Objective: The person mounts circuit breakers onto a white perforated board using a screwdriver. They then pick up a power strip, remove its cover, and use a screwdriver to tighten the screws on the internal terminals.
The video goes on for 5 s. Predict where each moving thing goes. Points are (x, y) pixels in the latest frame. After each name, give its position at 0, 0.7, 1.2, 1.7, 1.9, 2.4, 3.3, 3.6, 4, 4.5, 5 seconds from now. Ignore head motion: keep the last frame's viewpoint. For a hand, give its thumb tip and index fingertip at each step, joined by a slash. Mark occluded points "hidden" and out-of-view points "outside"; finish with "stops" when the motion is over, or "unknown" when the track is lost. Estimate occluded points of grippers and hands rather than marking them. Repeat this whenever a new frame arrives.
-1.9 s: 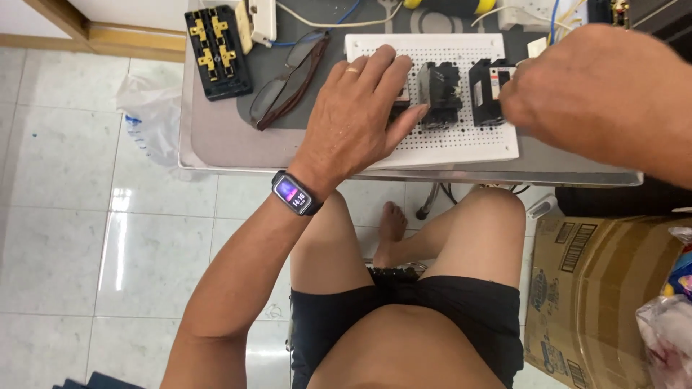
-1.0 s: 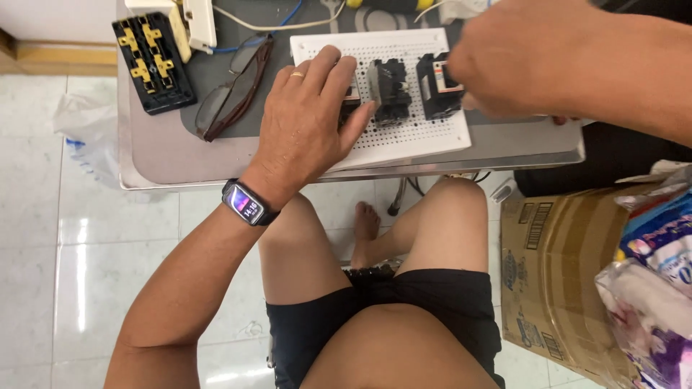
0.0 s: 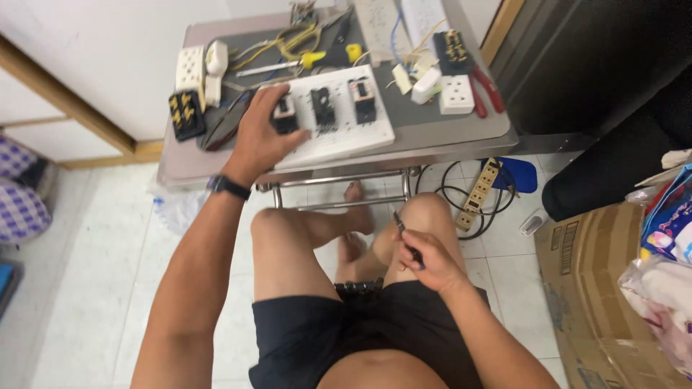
white perforated board with three circuit breakers: (324, 115) (326, 118) (327, 121) (325, 120) (326, 118) (330, 118) (329, 118) (330, 118) (331, 124) (315, 79) (344, 111)
small black screwdriver with blue cap: (409, 240) (371, 229) (358, 236) (365, 216) (360, 220) (361, 226) (363, 221) (363, 219) (364, 222) (364, 237) (358, 224)
left hand: (310, 134)/(290, 84) (307, 128)/(286, 82) (307, 136)/(277, 87) (304, 135)/(274, 88) (306, 138)/(270, 86) (315, 144)/(270, 90) (320, 147)/(275, 90) (321, 146)/(273, 87) (318, 141)/(282, 87) (300, 92)/(254, 41) (325, 124)/(302, 70)
right hand: (403, 235)/(393, 238) (371, 234)/(365, 242) (355, 240)/(355, 248) (360, 221)/(357, 227) (358, 225)/(352, 231) (360, 232)/(358, 238) (366, 226)/(364, 222) (370, 223)/(363, 219) (368, 226)/(364, 218) (368, 247)/(365, 243) (363, 230)/(360, 240)

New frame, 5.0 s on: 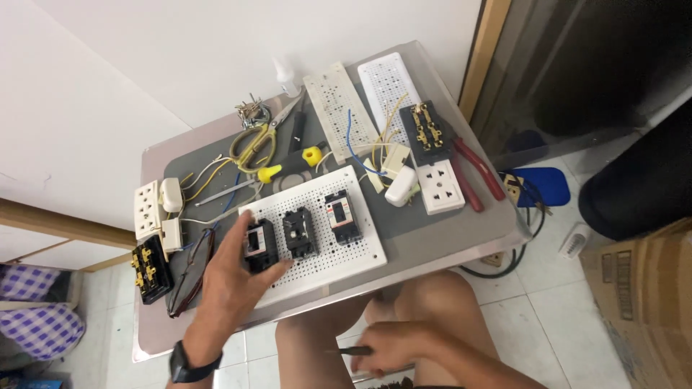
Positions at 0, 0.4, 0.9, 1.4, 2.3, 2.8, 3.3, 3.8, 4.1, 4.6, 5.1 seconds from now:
small black screwdriver with blue cap: (357, 351) hidden hidden hidden hidden hidden hidden (414, 153) (424, 168) (462, 210) (523, 280)
cream perforated panel: (341, 111) (343, 109) (322, 81) (166, 190) (145, 208) (166, 217) stops
narrow white perforated panel: (391, 99) (391, 99) (391, 99) (391, 99) (391, 99) (391, 99) (400, 101) (392, 100) (392, 81) (376, 38) (469, 168)
left hand: (287, 268)/(247, 212) (344, 106)/(322, 83) (348, 63)/(317, 46) (177, 183)/(161, 140) (152, 216)/(134, 182) (205, 145)/(178, 120) (416, 77)/(378, 62) (404, 86)/(371, 69) (403, 50)/(357, 33) (477, 27)/outside (372, 225)/(317, 115)
right hand: (363, 361)/(363, 371) (347, 312)/(343, 310) (364, 308)/(364, 302) (352, 310)/(361, 311) (358, 321)/(360, 307) (348, 310)/(349, 299) (399, 368)/(393, 357) (405, 158)/(428, 115) (414, 174)/(437, 129) (449, 152)/(461, 128) (460, 265)/(466, 270)

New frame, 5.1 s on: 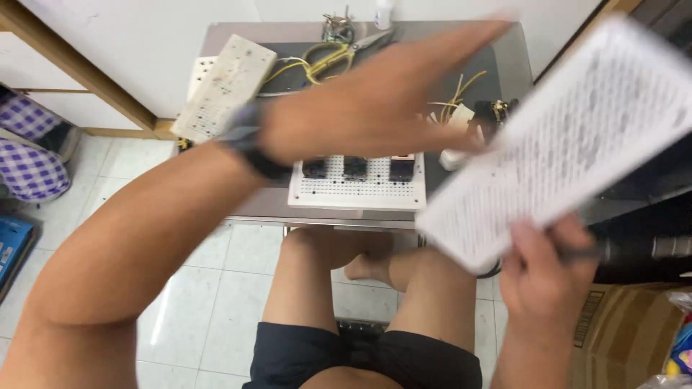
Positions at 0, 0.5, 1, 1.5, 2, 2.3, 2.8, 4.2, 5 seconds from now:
white perforated board with three circuit breakers: (357, 176) (336, 159) outside (494, 33) (485, 42) stops
small black screwdriver with blue cap: (573, 254) (400, 309) (394, 301) (414, 292) (405, 297) (415, 263) (406, 272) (409, 306) (455, 238)
narrow white perforated panel: (562, 146) (364, 291) (353, 297) (368, 285) (365, 296) (363, 249) (346, 173) (354, 180) (354, 180)
cream fuse holder with blue and white wires: (460, 119) (460, 119) (460, 119) (460, 119) (460, 119) (460, 119) (460, 119) (461, 115) (465, 87)
left hand: (485, 150)/(491, 24) (295, 175)/(312, 128) (418, 0)/outside (461, 41)/(468, 4) unknown
right hand: (516, 226)/(518, 233) (378, 316)/(370, 302) (375, 320)/(376, 316) (394, 288)/(394, 305) (381, 316)/(389, 317) (378, 270)/(366, 254) (383, 271)/(379, 276) (408, 314)/(400, 296) (452, 246)/(454, 226)

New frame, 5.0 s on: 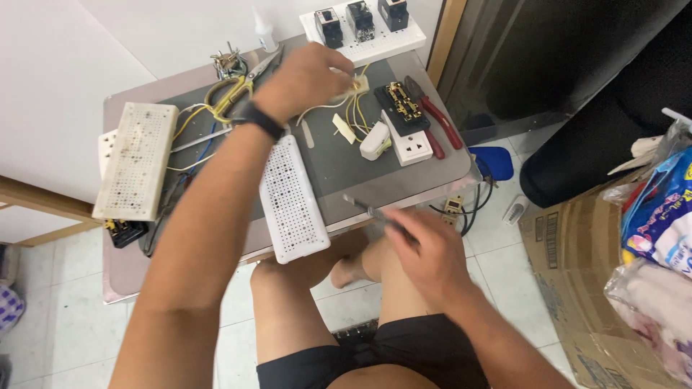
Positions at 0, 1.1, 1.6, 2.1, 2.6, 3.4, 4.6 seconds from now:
small black screwdriver with blue cap: (387, 221) hidden hidden hidden hidden (347, 172) (347, 172)
cream fuse holder with blue and white wires: (355, 84) (275, 161) (257, 183) (224, 158) (227, 189) (195, 92) (218, 102)
left hand: (352, 78)/(348, 90) (236, 180)/(254, 144) (242, 199)/(243, 166) (218, 182)/(210, 145) (199, 186)/(209, 187) (180, 99)/(176, 132) (198, 103)/(205, 122)
right hand: (391, 229)/(386, 210) (296, 159)/(290, 159) (299, 162)/(293, 158) (296, 160)/(302, 168) (250, 149)/(236, 140) (280, 136)/(289, 149) (281, 140)/(283, 153)

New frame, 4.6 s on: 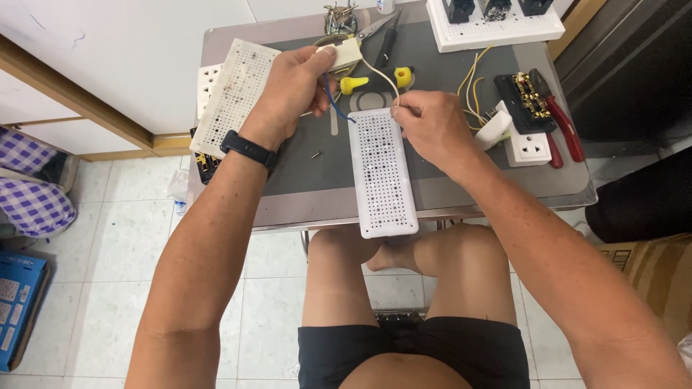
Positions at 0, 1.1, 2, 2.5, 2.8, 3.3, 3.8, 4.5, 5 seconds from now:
narrow white perforated panel: (383, 173) (382, 172) (408, 176) (411, 199) (377, 224) (367, 258) (367, 280) (387, 262) (412, 285)
cream fuse holder with blue and white wires: (339, 54) (382, 63) (394, 55) (386, 102) (360, 115) (361, 148) (350, 142) (365, 153) (388, 226)
left hand: (332, 50)/(334, 73) (374, 78)/(376, 53) (387, 79)/(391, 58) (397, 125)/(392, 89) (364, 140)/(362, 118) (357, 174)/(353, 150) (355, 172)/(357, 152) (359, 187)/(351, 153) (406, 242)/(398, 205)
right hand: (398, 108)/(395, 123) (395, 216)/(382, 231) (441, 264)/(415, 260) (456, 291)/(432, 303) (476, 243)/(456, 235) (434, 190)/(429, 189) (423, 208)/(415, 163) (418, 197)/(406, 201) (421, 242)/(401, 244)

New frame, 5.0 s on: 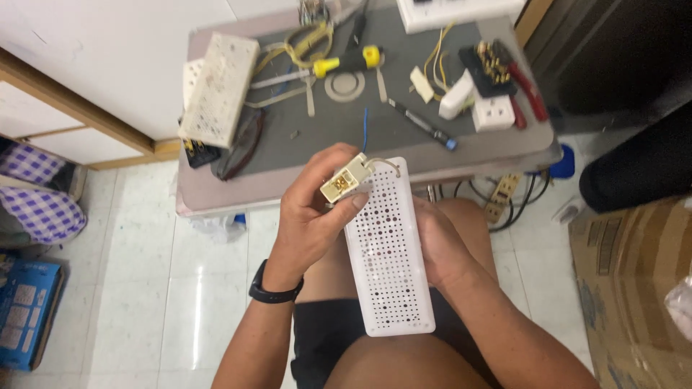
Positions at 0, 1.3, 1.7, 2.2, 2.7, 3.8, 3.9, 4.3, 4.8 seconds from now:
narrow white perforated panel: (386, 246) (377, 313) (376, 288) (386, 221) (395, 208) (399, 211) (399, 209) stops
cream fuse holder with blue and white wires: (346, 180) (379, 261) (369, 245) (371, 183) (377, 169) (397, 147) (397, 149) (383, 149) (380, 165)
left hand: (364, 194)/(354, 160) (379, 276)/(378, 239) (370, 253)/(369, 229) (367, 189)/(366, 170) (375, 178)/(369, 155) (373, 177)/(354, 123) (370, 173)/(354, 124) (371, 163)/(366, 140) (377, 172)/(368, 154)
right hand: (394, 207)/(376, 211) (411, 270)/(403, 251) (399, 307)/(389, 282) (404, 236)/(392, 219) (412, 223)/(401, 210) (417, 205)/(403, 196) (418, 207)/(404, 197) (420, 210)/(405, 199) (418, 215)/(409, 204)

